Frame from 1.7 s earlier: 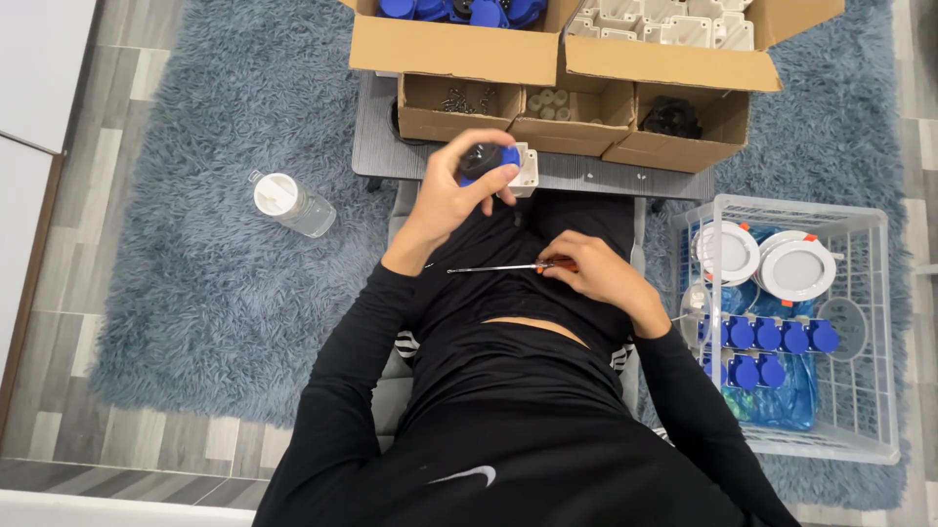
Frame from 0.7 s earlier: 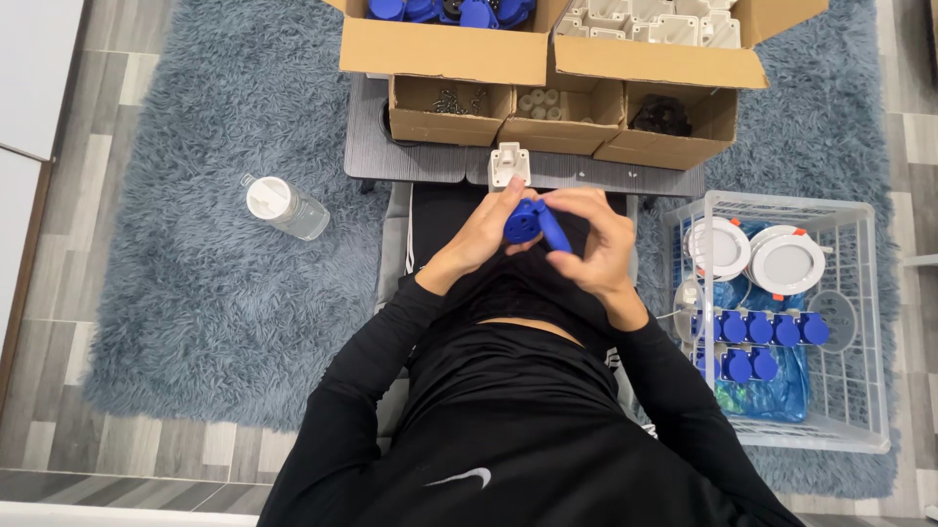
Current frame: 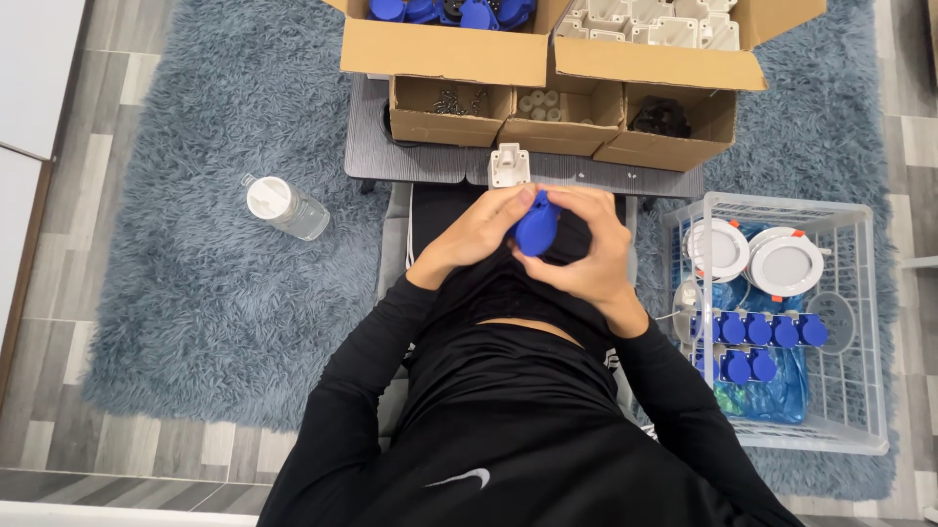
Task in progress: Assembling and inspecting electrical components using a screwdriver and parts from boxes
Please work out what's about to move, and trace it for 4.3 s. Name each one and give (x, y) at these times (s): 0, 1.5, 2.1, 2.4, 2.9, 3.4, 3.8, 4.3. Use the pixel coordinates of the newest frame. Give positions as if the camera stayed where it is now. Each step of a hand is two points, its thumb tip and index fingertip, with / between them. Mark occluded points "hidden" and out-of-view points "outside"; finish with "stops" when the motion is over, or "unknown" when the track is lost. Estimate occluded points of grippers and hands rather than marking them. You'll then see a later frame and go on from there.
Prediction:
blue socket cover with hinged lid: (536, 227) (548, 202) (520, 182) (528, 184) (532, 191) hidden hidden hidden
left hand: (527, 189)/(557, 211) (552, 227)/(565, 186) (511, 179)/(529, 153) (521, 197)/(528, 163) (530, 172)/(542, 165) (476, 130)/(470, 122) (499, 206)/(492, 151) (510, 208)/(500, 148)
right hand: (515, 247)/(549, 194) (556, 213)/(567, 179) (632, 368)/(630, 331) (740, 457)/(744, 511) (758, 467)/(797, 500) (759, 437)/(771, 484) (633, 249)/(637, 248) (571, 204)/(573, 186)

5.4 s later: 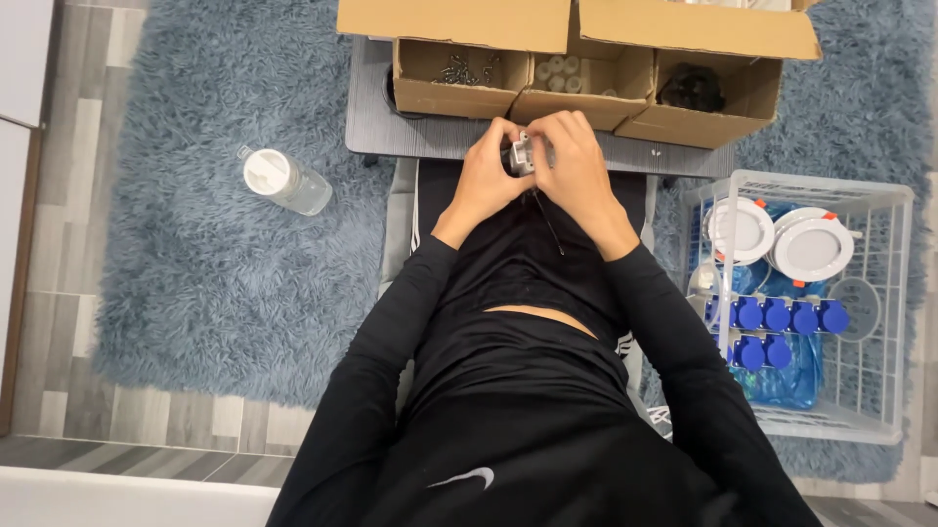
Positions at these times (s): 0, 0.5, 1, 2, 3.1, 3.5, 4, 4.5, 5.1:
white plastic socket housing: (520, 155) (523, 157) (524, 158) (528, 160) (539, 153) (555, 162) (550, 162) stops
left hand: (544, 176)/(516, 143) (543, 175)/(515, 144) (544, 176)/(517, 145) (544, 175)/(516, 146) (552, 176)/(532, 124) (557, 191)/(552, 126) (560, 188)/(549, 130) stops
right hand: (535, 136)/(527, 133) (535, 136)/(527, 136) (536, 137)/(526, 138) (536, 140)/(527, 139) (551, 146)/(543, 139) (556, 142)/(550, 136) (551, 140)/(543, 136) stops

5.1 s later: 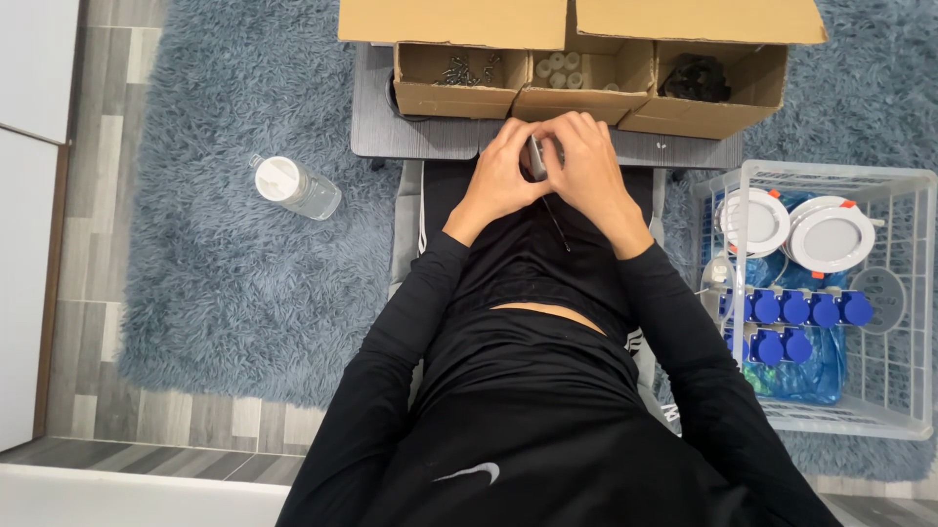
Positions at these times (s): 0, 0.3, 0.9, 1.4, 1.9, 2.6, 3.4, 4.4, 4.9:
assembled white and blue socket: (796, 346) (796, 346) (796, 346) (796, 346) (796, 346) (796, 346) (806, 365) (546, 154) (491, 130)
left hand: (564, 184)/(546, 130) (555, 180)/(544, 129) (553, 191)/(555, 120) (552, 189)/(555, 133) (548, 192)/(552, 137) (766, 183)/(771, 140) (820, 138)/(816, 102) (553, 170)/(559, 114) (495, 128)/(497, 105)
right hand: (545, 140)/(539, 137) (562, 147)/(557, 136) (594, 144)/(591, 132) (576, 158)/(571, 147) (575, 152)/(569, 144) (642, 193)/(647, 178) (792, 354)/(818, 369) (536, 195)/(545, 134) (491, 154)/(496, 106)

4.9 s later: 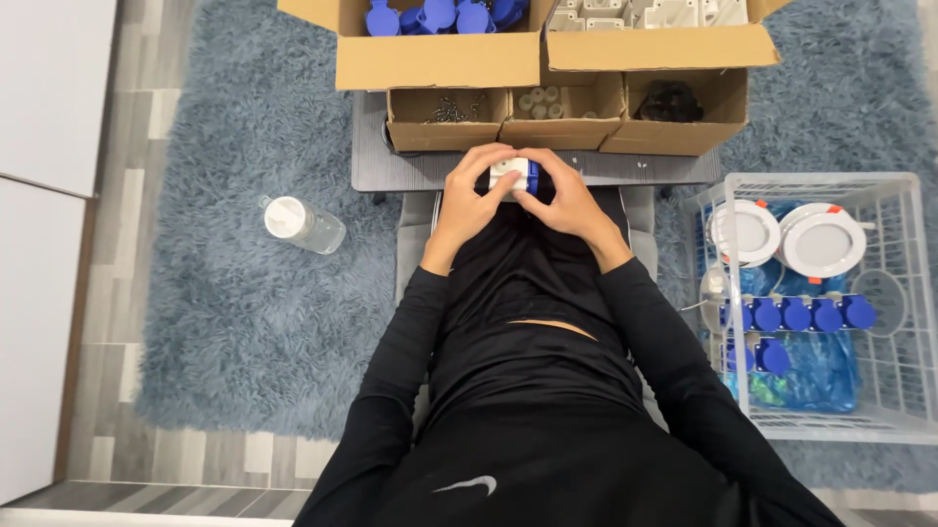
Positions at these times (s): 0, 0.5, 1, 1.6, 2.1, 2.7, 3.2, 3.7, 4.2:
assembled white and blue socket: (513, 177) (519, 175) (523, 176) (524, 177) (525, 177) (525, 175) (526, 177) (499, 170) (495, 168)
left hand: (515, 174)/(516, 153) (515, 165)/(509, 155) (506, 173)/(518, 155) (508, 175)/(514, 162) (525, 175)/(525, 158) (541, 141)/(541, 127) (544, 176)/(543, 152) (524, 177)/(521, 152) (524, 179)/(520, 151)
right hand: (514, 197)/(515, 154) (514, 193)/(517, 150) (517, 194)/(519, 153) (515, 193)/(519, 154) (515, 194)/(521, 154) (517, 196)/(523, 157) (515, 199)/(524, 157) (524, 260)/(515, 250) (546, 258)/(526, 224)

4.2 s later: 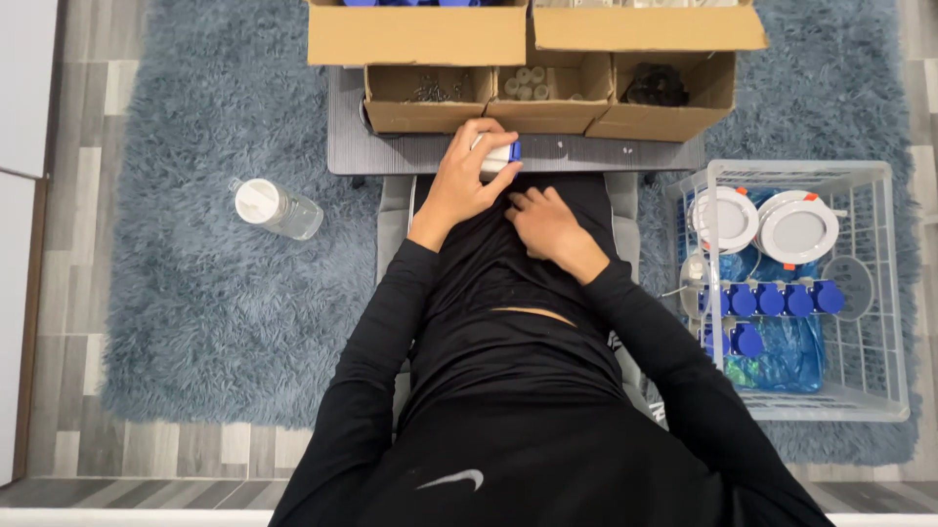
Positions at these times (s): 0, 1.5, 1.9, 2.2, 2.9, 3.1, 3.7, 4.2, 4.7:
orange-handled screwdriver: hidden (598, 216) (623, 187) (623, 185) (615, 178) stops
right hand: (533, 247)/(513, 213) (644, 218)/(638, 203) (684, 190)/(674, 181) (687, 184)/(677, 177) (680, 178)/(670, 172) (668, 184)/(668, 173) (640, 194)/(645, 177) (646, 187)/(654, 170) (655, 176)/(655, 165)

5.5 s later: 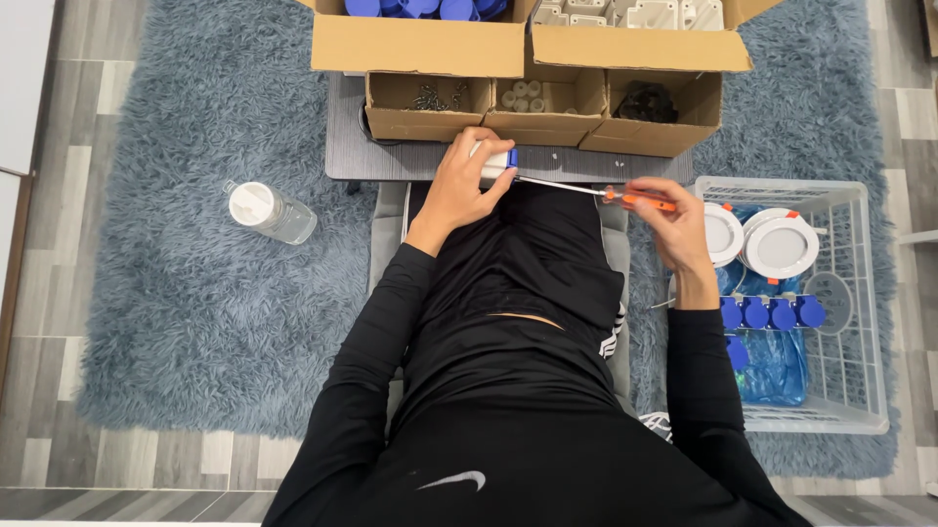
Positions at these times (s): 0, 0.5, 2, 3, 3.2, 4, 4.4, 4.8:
orange-handled screwdriver: (602, 193) (602, 192) (600, 196) (602, 195) (603, 192) (608, 193) (617, 191) (621, 185)
left hand: (514, 171)/(513, 143) (514, 171)/(513, 143) (508, 179)/(514, 142) (506, 181)/(514, 143) (507, 181)/(513, 143) (510, 182)/(513, 142) (516, 170)/(523, 146) (465, 119)/(471, 114)
right hand: (632, 200)/(635, 181) (634, 200)/(636, 186) (647, 185)/(632, 183) (644, 189)/(638, 182) (633, 201)/(640, 183) (653, 190)/(645, 184) (669, 194)/(659, 189) (667, 194)/(658, 184)

